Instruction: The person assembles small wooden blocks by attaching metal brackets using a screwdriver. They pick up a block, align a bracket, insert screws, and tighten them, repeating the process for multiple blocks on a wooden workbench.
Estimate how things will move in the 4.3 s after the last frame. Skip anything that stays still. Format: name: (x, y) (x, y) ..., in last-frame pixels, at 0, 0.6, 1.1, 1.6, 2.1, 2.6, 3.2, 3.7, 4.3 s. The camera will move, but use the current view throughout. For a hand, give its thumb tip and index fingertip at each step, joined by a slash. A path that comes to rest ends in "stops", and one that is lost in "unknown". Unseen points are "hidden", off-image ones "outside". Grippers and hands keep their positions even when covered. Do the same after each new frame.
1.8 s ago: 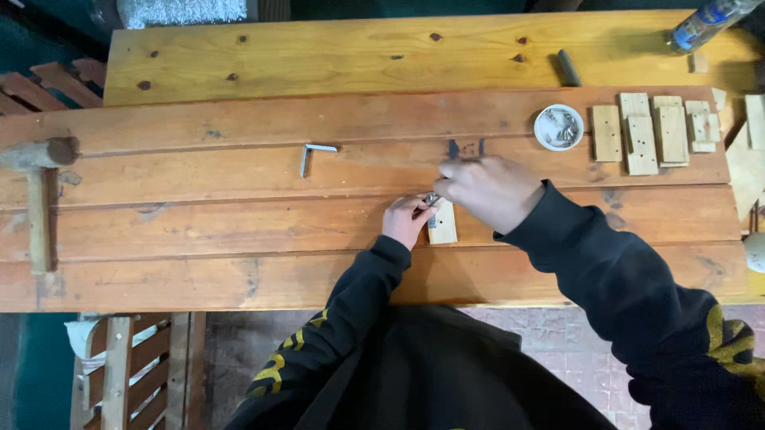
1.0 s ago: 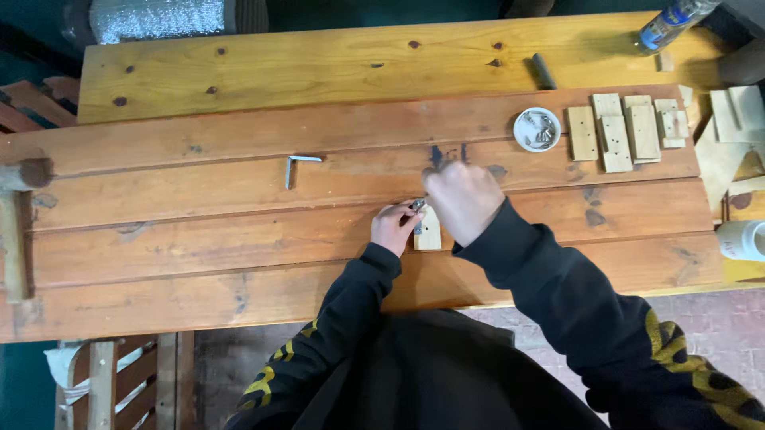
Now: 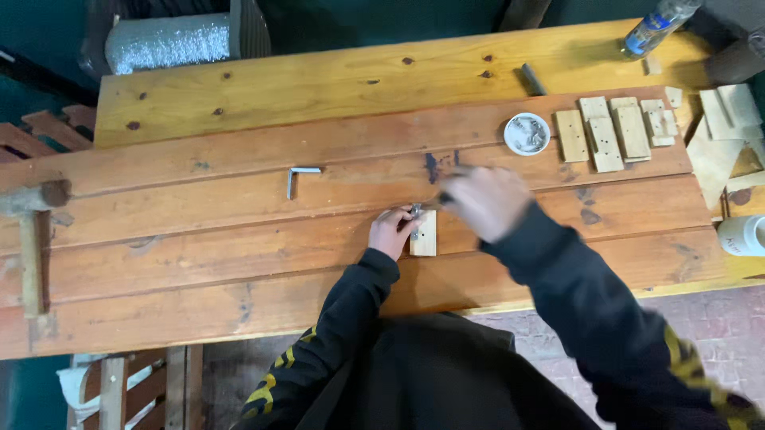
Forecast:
screwdriver with black and green handle: (442, 199) (578, 224) (576, 208) stops
wooden block with metal L-bracket: (423, 233) (447, 255) (448, 259) (448, 259) (448, 259) (448, 259) (448, 258) (417, 237) (416, 219)
yellowish wooden block with drilled holes: (571, 135) (571, 135) (571, 135) (571, 153) (446, 201) (428, 219) (440, 219) stops
left hand: (418, 222)/(410, 221) (453, 244)/(454, 240) (459, 242)/(450, 232) (442, 226)/(442, 226) (414, 222)/(406, 201) (400, 236)/(398, 221) (432, 284)/(424, 244) (419, 262)/(405, 226) (430, 245)/(411, 209)
right hand: (439, 209)/(451, 199) (565, 233)/(578, 231) (559, 185)/(585, 164) (557, 177)/(579, 171) (465, 212)/(466, 200) (443, 236)/(438, 216) (474, 250)/(472, 236) (462, 229)/(465, 224) (447, 217)/(447, 210)

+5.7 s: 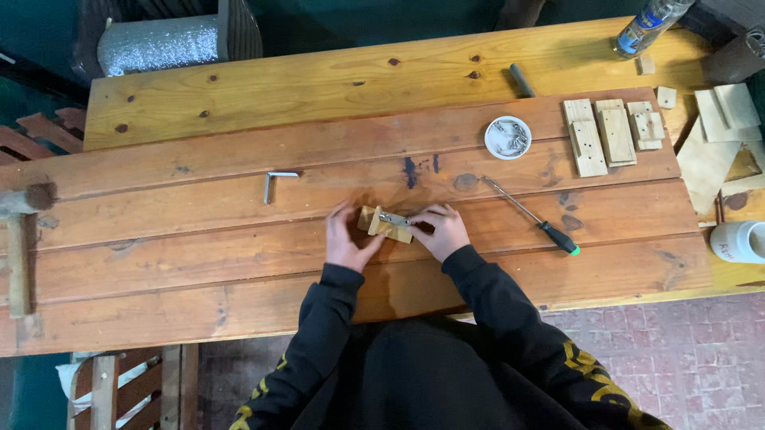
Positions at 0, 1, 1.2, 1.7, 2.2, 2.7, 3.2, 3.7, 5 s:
wooden block with metal L-bracket: (378, 221) (367, 218) (366, 218) (367, 216) (362, 210) stops
yellowish wooden block with drilled holes: (390, 228) (384, 227) (384, 226) (384, 227) (378, 224) (375, 220) (378, 219) (381, 219) (367, 219)
left hand: (380, 234)/(356, 213) (379, 239)/(364, 224) (383, 236)/(365, 225) (380, 233)/(364, 222) (393, 247)/(375, 236) (397, 241)/(390, 219) (396, 237)/(392, 219) (402, 238)/(394, 219) (399, 243)/(389, 221)
right hand: (408, 224)/(410, 222) (404, 227)/(402, 224) (403, 227)/(401, 223) (402, 226)/(399, 221) (400, 227)/(396, 224) (397, 227)/(396, 222) (401, 227)/(398, 225) (507, 146)/(500, 150) (396, 224)/(396, 219)

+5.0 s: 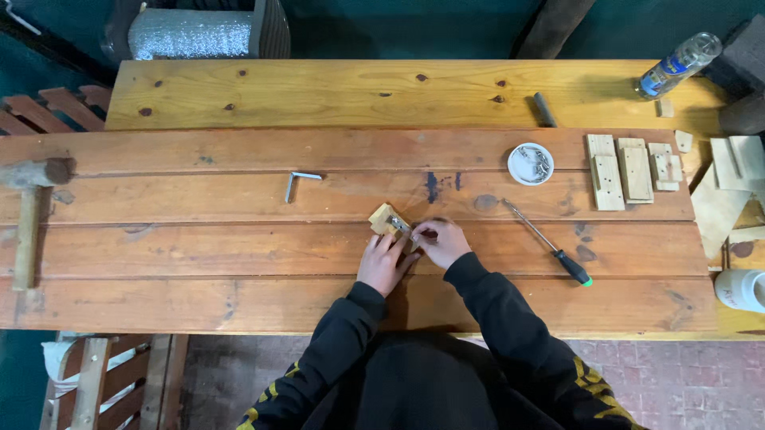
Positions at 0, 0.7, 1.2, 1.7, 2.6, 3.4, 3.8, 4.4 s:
screwdriver with black and green handle: (553, 248) (553, 248) (553, 248) (563, 249) (430, 237) (422, 242) (413, 241) (401, 249)
left hand: (418, 257)/(410, 234) (406, 255)/(408, 240) (405, 251)/(405, 244) stops
right hand: (415, 237)/(415, 233) (409, 247)/(411, 246) (406, 245)/(411, 244) (553, 267)/(577, 245) (435, 244)/(445, 226) (437, 246)/(450, 231) (429, 243)/(437, 225) (398, 244)/(417, 234)

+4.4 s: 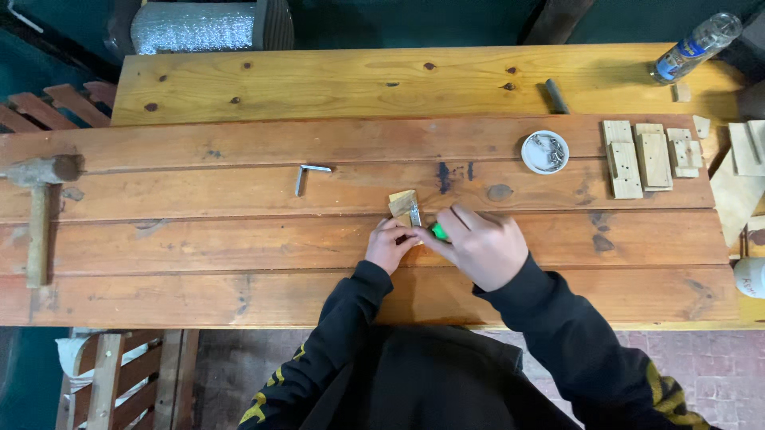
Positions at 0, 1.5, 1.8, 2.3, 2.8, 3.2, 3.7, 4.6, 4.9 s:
screwdriver with black and green handle: (439, 232) (423, 230) (422, 228) (420, 226) (423, 228) (426, 230) hidden hidden hidden
right hand: (419, 232)/(438, 221) (442, 237)/(429, 233) (435, 234)/(422, 226) (424, 220)/(430, 209) (441, 233)/(434, 234) (430, 224)/(441, 222) (429, 233)/(433, 244) (443, 231)/(439, 235) (426, 230)/(430, 242)

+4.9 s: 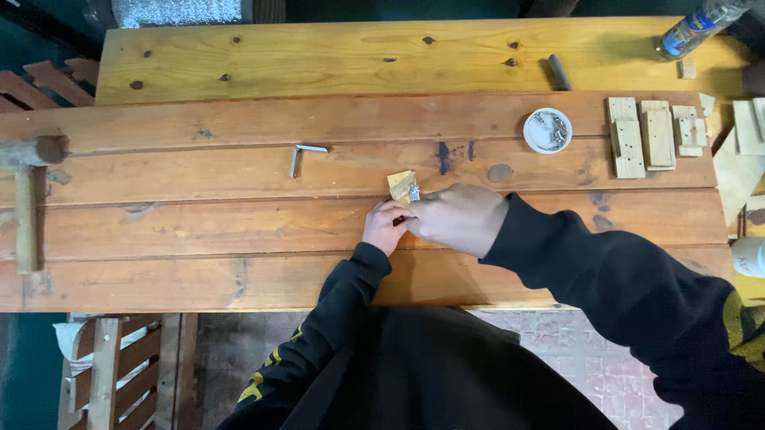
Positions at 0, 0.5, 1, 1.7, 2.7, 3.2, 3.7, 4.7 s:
left hand: (413, 220)/(412, 215) (411, 219)/(409, 214) (414, 219)/(410, 213) (416, 220)/(410, 219) (423, 217)/(421, 213) (427, 220)/(426, 203) (429, 220)/(424, 207) (427, 219)/(419, 209)
right hand: (428, 211)/(433, 223) (420, 207)/(431, 220) (423, 213)/(426, 226) (423, 200)/(432, 215) (527, 216)/(537, 212) (549, 177)/(563, 171) (544, 127)/(550, 124) (420, 199)/(422, 196)

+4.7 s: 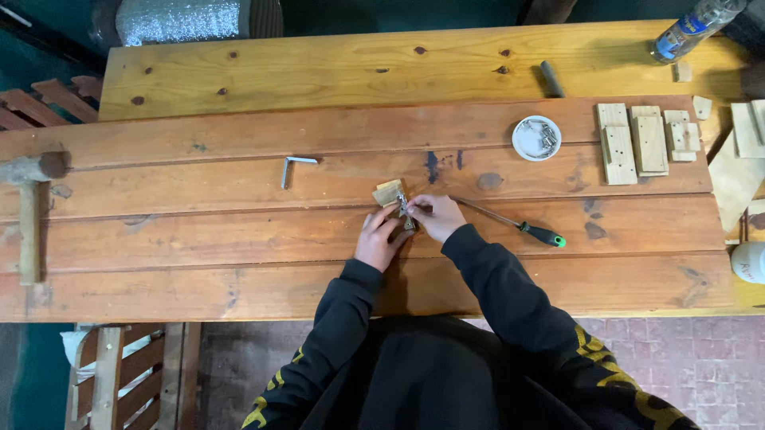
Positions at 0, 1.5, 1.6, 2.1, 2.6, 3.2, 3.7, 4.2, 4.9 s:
screwdriver with black and green handle: (518, 225) (518, 225) (518, 225) (496, 219) (432, 213) (410, 204) (406, 195) (404, 211) (399, 204)
left hand: (413, 229)/(405, 220) (400, 213)/(399, 210) stops
right hand: (407, 209)/(408, 206) (479, 225)/(488, 211) (520, 236)/(535, 216) (493, 219)/(513, 208) (427, 213)/(439, 205) (409, 209)/(406, 181) (394, 200)/(418, 188) (394, 220)/(391, 205) (401, 208)/(389, 196)

